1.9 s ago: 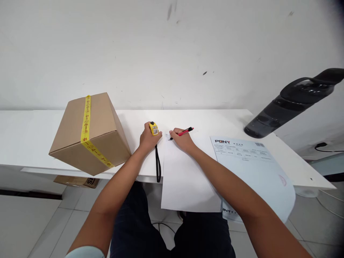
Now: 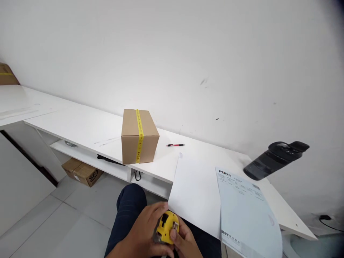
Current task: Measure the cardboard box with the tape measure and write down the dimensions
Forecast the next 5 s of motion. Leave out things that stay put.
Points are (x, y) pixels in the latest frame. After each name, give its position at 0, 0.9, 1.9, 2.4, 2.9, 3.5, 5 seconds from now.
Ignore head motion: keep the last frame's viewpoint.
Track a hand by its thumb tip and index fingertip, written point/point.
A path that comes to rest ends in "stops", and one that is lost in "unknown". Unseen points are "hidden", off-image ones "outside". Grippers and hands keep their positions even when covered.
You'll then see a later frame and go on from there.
cardboard box with yellow tape: (139, 136) (139, 136) (139, 136) (138, 136) (152, 142) (152, 145) (152, 145)
yellow tape measure: (167, 227) (171, 126) (186, 225) (181, 232) (176, 241) (208, 171) (195, 146)
left hand: outside/(168, 207) (111, 135)/(115, 132) (171, 230)/(171, 222) (133, 117)/(135, 121) (176, 156)/(172, 143) (133, 151)/(140, 149) (117, 128)/(115, 123)
right hand: (171, 232)/(161, 218) (172, 129)/(171, 119) (188, 234)/(178, 214) unknown

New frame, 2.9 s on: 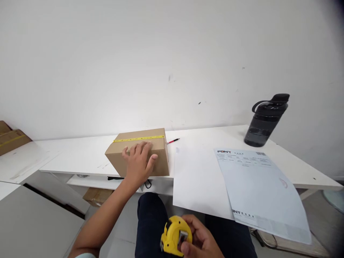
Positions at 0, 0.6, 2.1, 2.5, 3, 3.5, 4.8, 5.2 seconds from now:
cardboard box with yellow tape: (139, 152) (139, 155) (139, 155) (139, 155) (139, 155) (139, 155) (142, 151) (150, 169)
yellow tape measure: (176, 236) (185, 161) (174, 141) (173, 142) (174, 139) (175, 208) (167, 229) (167, 229)
left hand: (155, 157)/(153, 146) (119, 166)/(123, 163) (105, 152)/(105, 147) (108, 152)/(109, 152) (106, 156)/(107, 154) (164, 224)/(159, 226) (150, 155)/(151, 135) (150, 141)/(146, 143)
right hand: (184, 239)/(179, 220) (186, 168)/(187, 152) (174, 145)/(176, 133) (173, 144)/(175, 133) (173, 141)/(175, 130) (179, 210)/(175, 193) (172, 226)/(164, 221) (173, 227)/(164, 222)

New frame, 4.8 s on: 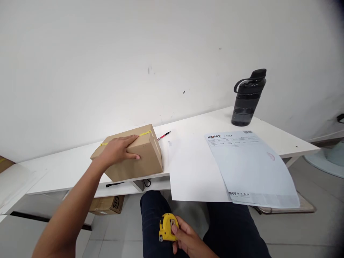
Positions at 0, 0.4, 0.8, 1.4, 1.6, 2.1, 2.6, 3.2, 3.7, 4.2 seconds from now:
cardboard box with yellow tape: (130, 154) (143, 171) (149, 166) (146, 148) stops
yellow tape measure: (168, 227) (169, 227) (173, 229) (171, 211) (173, 207) (192, 146) (172, 138) (179, 131) (179, 150) (202, 231)
left hand: (140, 156)/(139, 135) (137, 141)/(136, 144) (131, 141)/(132, 149) (154, 229)/(156, 219) (159, 241)/(154, 224) (107, 174)/(105, 169) (116, 176)/(123, 163) (130, 198)/(125, 169) (120, 180)/(123, 182) outside/(204, 237)
right hand: (172, 224)/(165, 219) (174, 225)/(166, 220) (178, 228)/(170, 218) (176, 216)/(167, 193) (177, 215)/(170, 191) (193, 150)/(193, 132) (174, 141)/(173, 127) (184, 134)/(181, 119) (182, 160)/(177, 139) (207, 232)/(193, 226)

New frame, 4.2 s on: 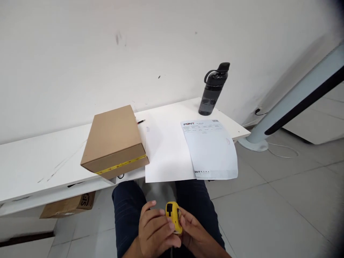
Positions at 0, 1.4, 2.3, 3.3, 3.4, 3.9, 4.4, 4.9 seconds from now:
yellow tape measure: (173, 217) hidden (122, 201) stops
red and black pen: (141, 122) (153, 116) (157, 127) (158, 125) stops
right hand: (178, 218)/(165, 214) (153, 117)/(155, 118) (148, 130)/(152, 136) (149, 129)/(154, 134) stops

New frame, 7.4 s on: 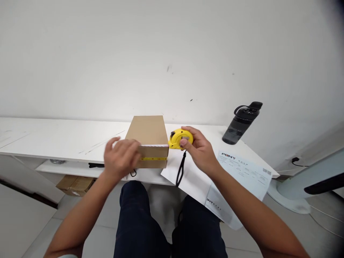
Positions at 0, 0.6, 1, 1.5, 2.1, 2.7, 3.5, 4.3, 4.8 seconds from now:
cardboard box with yellow tape: (148, 140) (148, 140) (148, 140) (148, 140) (148, 140) (143, 138) (125, 140) (129, 139) (128, 138)
yellow tape measure: (181, 139) (178, 137) (178, 136) (186, 138) (176, 168) (190, 153) (186, 160) (173, 139) (146, 159)
white sheet of paper: (191, 176) (191, 176) (191, 176) (191, 176) (191, 176) (191, 176) (183, 166) (173, 158) (176, 150)
light blue printed form: (242, 181) (242, 181) (242, 181) (242, 181) (242, 181) (242, 181) (228, 165) (214, 154) (214, 155)
left hand: (135, 149)/(140, 144) (127, 148)/(128, 140) (127, 147)/(128, 140) (126, 156)/(126, 155) (177, 183)/(170, 173) (167, 142)/(163, 140) (117, 146)/(113, 139) (111, 143)/(106, 138) (135, 168)/(138, 160)
right hand: (181, 139)/(180, 129) (178, 137)/(176, 128) (178, 137)/(176, 128) (187, 141)/(183, 129) (180, 163)/(173, 155) (188, 150)/(186, 147) (184, 157)/(179, 156) (171, 134)/(171, 134) (145, 159)/(146, 148)

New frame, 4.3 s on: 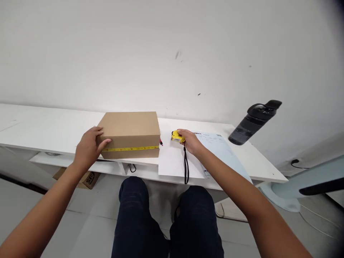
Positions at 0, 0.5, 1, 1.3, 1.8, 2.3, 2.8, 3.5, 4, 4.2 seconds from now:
yellow tape measure: (178, 137) (152, 162) (176, 130) (169, 128) (169, 128) (175, 178) (185, 187) (181, 172) (152, 151) (149, 146)
white sheet of paper: (177, 158) (180, 149) stops
left hand: (109, 138)/(103, 132) (137, 172)/(142, 164) (74, 139)/(77, 134) (85, 139)/(87, 132) (97, 139)/(98, 133) unknown
right hand: (176, 131)/(176, 131) (151, 163)/(151, 149) (177, 130)/(175, 122) (170, 127)/(167, 121) (170, 126)/(166, 120) (181, 171)/(171, 161) (186, 184)/(182, 174) (183, 182)/(192, 163) (155, 163)/(158, 148) (152, 157)/(156, 141)

